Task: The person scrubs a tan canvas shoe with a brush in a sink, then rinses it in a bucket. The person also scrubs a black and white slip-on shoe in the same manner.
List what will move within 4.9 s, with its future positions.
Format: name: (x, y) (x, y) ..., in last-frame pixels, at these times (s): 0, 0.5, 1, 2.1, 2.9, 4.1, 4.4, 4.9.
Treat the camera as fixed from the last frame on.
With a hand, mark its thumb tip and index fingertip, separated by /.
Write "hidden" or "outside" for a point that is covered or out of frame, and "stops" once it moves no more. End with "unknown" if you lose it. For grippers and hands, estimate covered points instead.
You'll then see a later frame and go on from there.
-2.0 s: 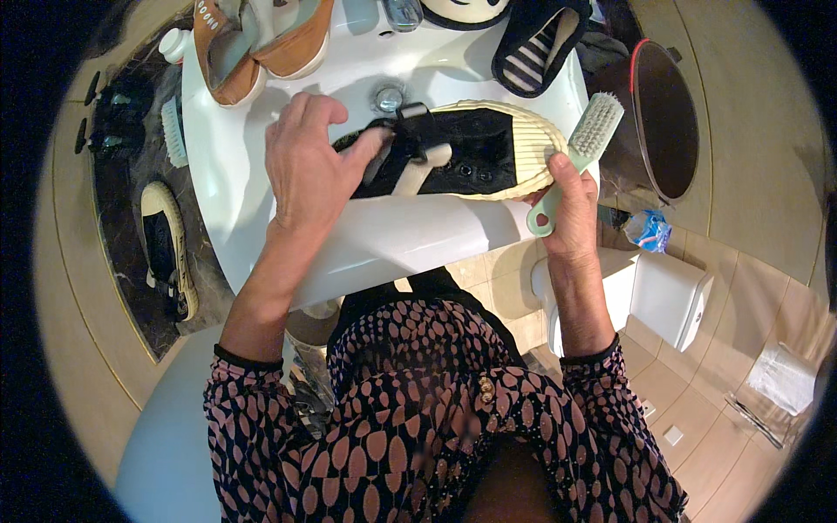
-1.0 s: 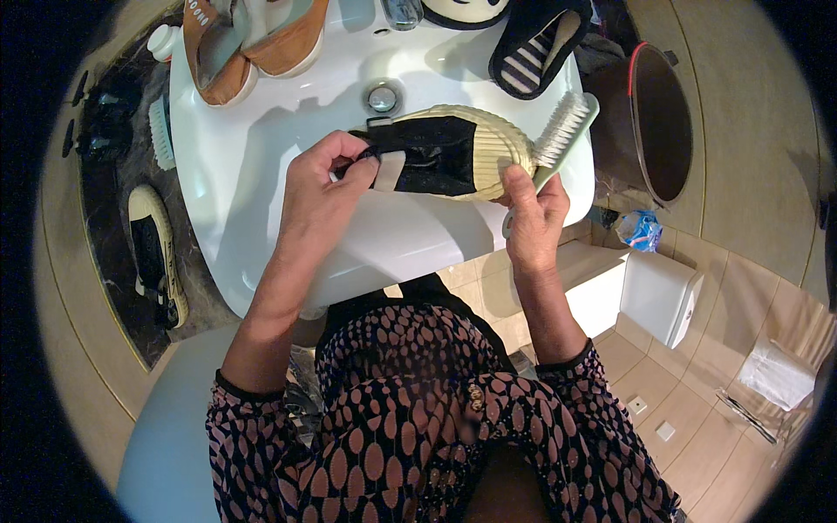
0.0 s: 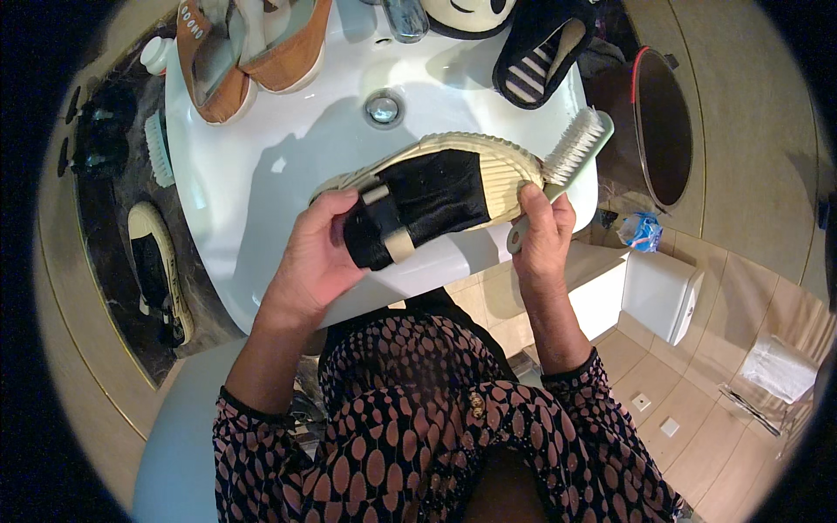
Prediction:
black canvas shoe with cream sole: (429, 194) (431, 204) (640, 151) (607, 111) (574, 95) (656, 116) (623, 118) (589, 132)
light green long-handled scrub brush: (564, 173) (547, 188) (660, 243) (627, 280) (617, 274) (590, 283) (591, 280) (596, 272)
left hand: (358, 198)/(386, 179) (364, 176)/(412, 179) (664, 179)/(629, 103) (622, 119)/(600, 102) (591, 105)/(578, 92) (687, 103)/(669, 89) (650, 112)/(631, 92) (615, 119)/(596, 109)
right hand: (529, 179)/(524, 165) (517, 194)/(508, 184) (648, 244)/(634, 227) (623, 274)/(617, 266) (613, 269)/(606, 261) (585, 282)/(578, 276) (586, 280)/(579, 274) (590, 269)/(583, 263)

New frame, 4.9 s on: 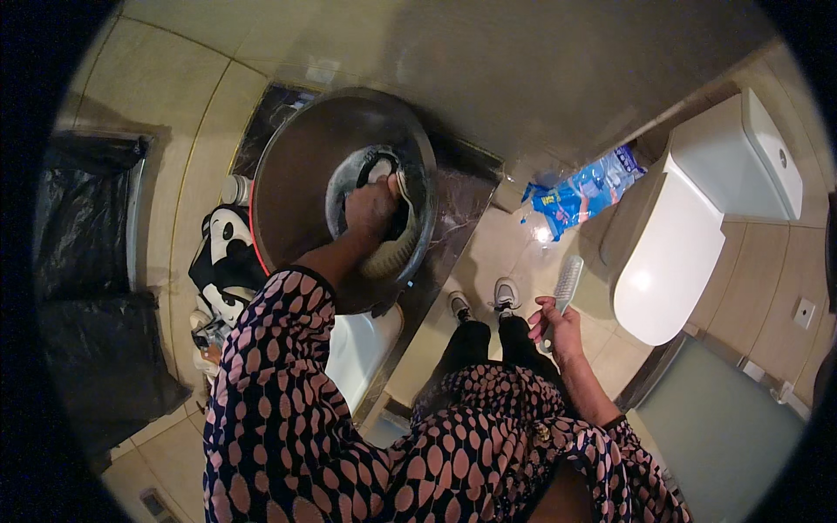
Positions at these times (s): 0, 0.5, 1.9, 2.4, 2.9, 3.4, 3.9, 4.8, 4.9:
black canvas shoe with cream sole: (390, 220) (383, 213) (361, 203) (361, 208) (367, 210) (377, 212) (375, 206) (350, 196) (338, 194)
light green long-handled scrub brush: (562, 295) (571, 297) (566, 306) (562, 309) (563, 311) (550, 304) (557, 313) (559, 320) (558, 320)
left hand: (393, 177)/(383, 186) (390, 173)/(381, 185) (310, 141)/(325, 144) (381, 167)/(360, 166) (394, 190)/(355, 184) (398, 200)/(381, 200) (395, 197)/(379, 196) (315, 181)/(340, 176) (309, 181)/(340, 170)
right hand: (547, 303)/(538, 301) (556, 305)/(547, 301) (551, 313)/(541, 313) (550, 317)/(541, 316) (550, 318)/(541, 318) (538, 315)/(528, 314) (544, 323)/(535, 324) (546, 331)/(539, 331) (545, 330)/(538, 330)

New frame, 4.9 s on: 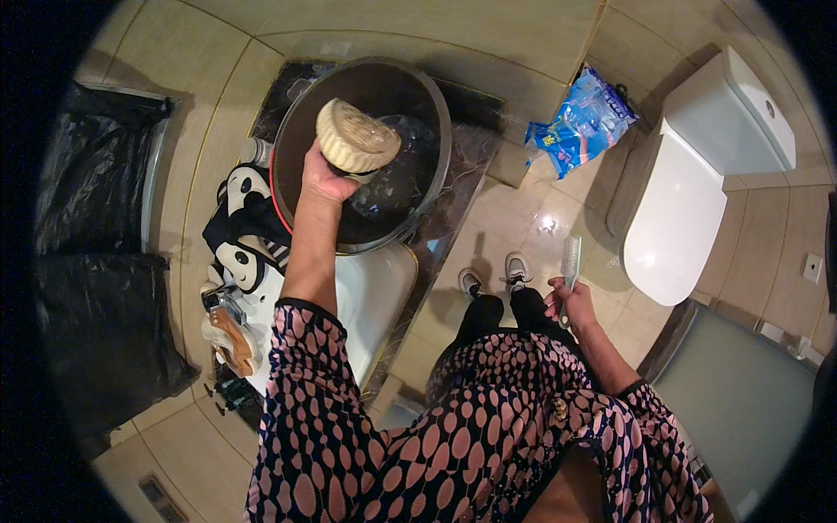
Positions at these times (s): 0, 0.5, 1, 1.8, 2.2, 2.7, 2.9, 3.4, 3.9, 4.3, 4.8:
black canvas shoe with cream sole: (356, 140) (343, 148) (341, 157) (343, 153) (374, 108) (277, 186) (242, 252) (248, 335) (312, 286) (322, 281) (318, 292)
light green long-handled scrub brush: (570, 272) (562, 269) (562, 269) (546, 264) (482, 248) (447, 282) (437, 287) (413, 322) (313, 315) (291, 293) (301, 272)
left hand: (330, 124)/(359, 117) (354, 144)/(349, 116) (378, 158)/(356, 126) (325, 154)/(336, 123) (324, 119)/(350, 109) (250, 172)/(263, 149) (218, 237)/(227, 223) (223, 335)/(229, 323) (293, 291)/(300, 286) (293, 310)/(297, 306) (288, 313)/(293, 316)
right hand: (558, 282)/(550, 284) (550, 281)/(544, 283) (548, 283)/(542, 285) (540, 284)/(539, 285) (497, 266)/(492, 240) (452, 293)/(444, 274) (452, 303)/(441, 284) (428, 340)/(418, 316) (324, 332)/(317, 309) (301, 302)/(295, 280) (311, 281)/(303, 260)

